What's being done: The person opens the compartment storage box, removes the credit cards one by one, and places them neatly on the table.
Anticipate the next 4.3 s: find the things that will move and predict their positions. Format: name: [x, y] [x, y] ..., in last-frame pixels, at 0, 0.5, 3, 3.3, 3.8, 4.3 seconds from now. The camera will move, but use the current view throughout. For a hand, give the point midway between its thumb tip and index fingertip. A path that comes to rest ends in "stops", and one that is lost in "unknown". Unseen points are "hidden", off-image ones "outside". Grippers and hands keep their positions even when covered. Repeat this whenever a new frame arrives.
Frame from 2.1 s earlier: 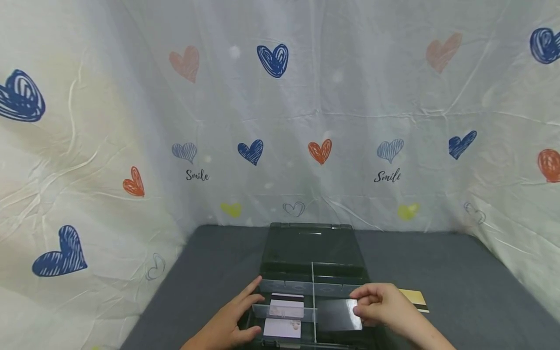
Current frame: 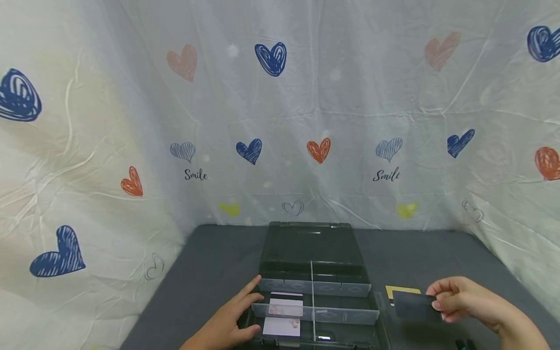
black card: [417, 306] [419, 327] [412, 333] stops
right hand: [430, 300] [432, 322] [420, 307] [411, 282] [389, 262] [352, 258]

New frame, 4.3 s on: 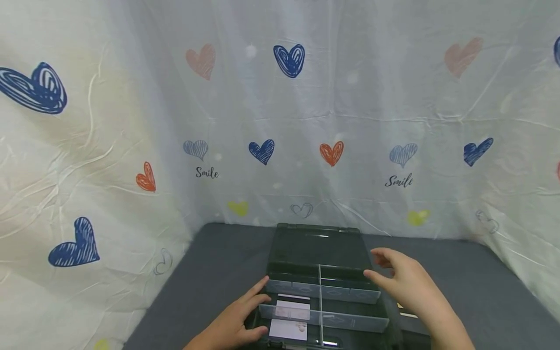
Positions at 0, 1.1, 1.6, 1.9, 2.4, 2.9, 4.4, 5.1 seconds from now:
pale pink card with black stripe: [289, 330] [289, 330] [289, 330] [289, 330] [281, 329] [279, 327] [275, 320] [276, 322]
right hand: [365, 264] [303, 294] [293, 327] [296, 332] [289, 337] [288, 332] [274, 315] [281, 313]

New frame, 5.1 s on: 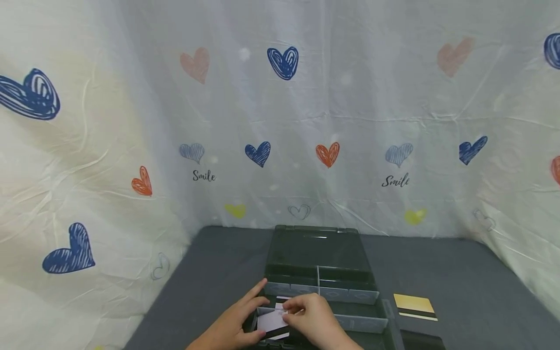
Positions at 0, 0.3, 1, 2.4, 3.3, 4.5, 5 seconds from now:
pale pink card with black stripe: [275, 325] [282, 322] [300, 320] [350, 304] [396, 287] [461, 282] [471, 287]
right hand: [280, 315] [289, 312] [313, 309] [362, 292] [407, 279] [474, 272] [480, 276]

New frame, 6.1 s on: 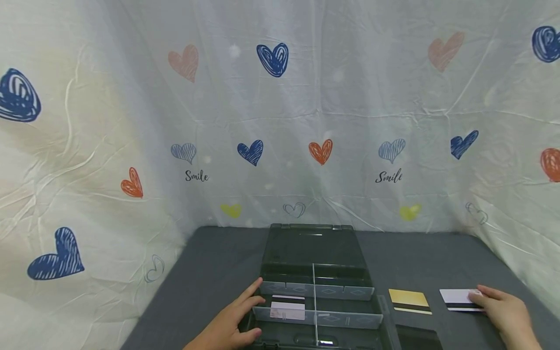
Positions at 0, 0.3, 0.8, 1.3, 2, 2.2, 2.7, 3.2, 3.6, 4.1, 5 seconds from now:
right hand: [476, 295] [477, 301] [479, 307] unknown

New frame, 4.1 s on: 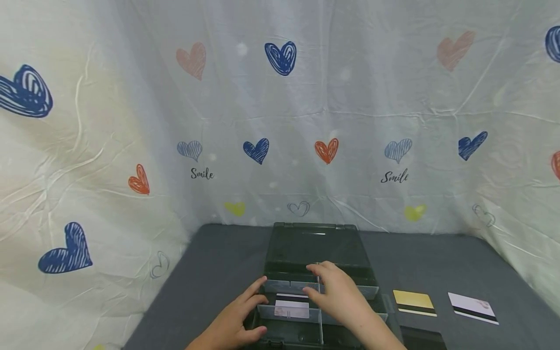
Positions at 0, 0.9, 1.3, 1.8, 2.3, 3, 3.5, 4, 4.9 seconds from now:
pale pink card with black stripe: [292, 305] [286, 304] [282, 305] [284, 305] [284, 305] [278, 303] [277, 295] [289, 289] [330, 294]
right hand: [302, 282] [280, 315] [280, 311] [283, 307] [282, 309] [281, 296] [280, 296] [296, 288] [341, 284]

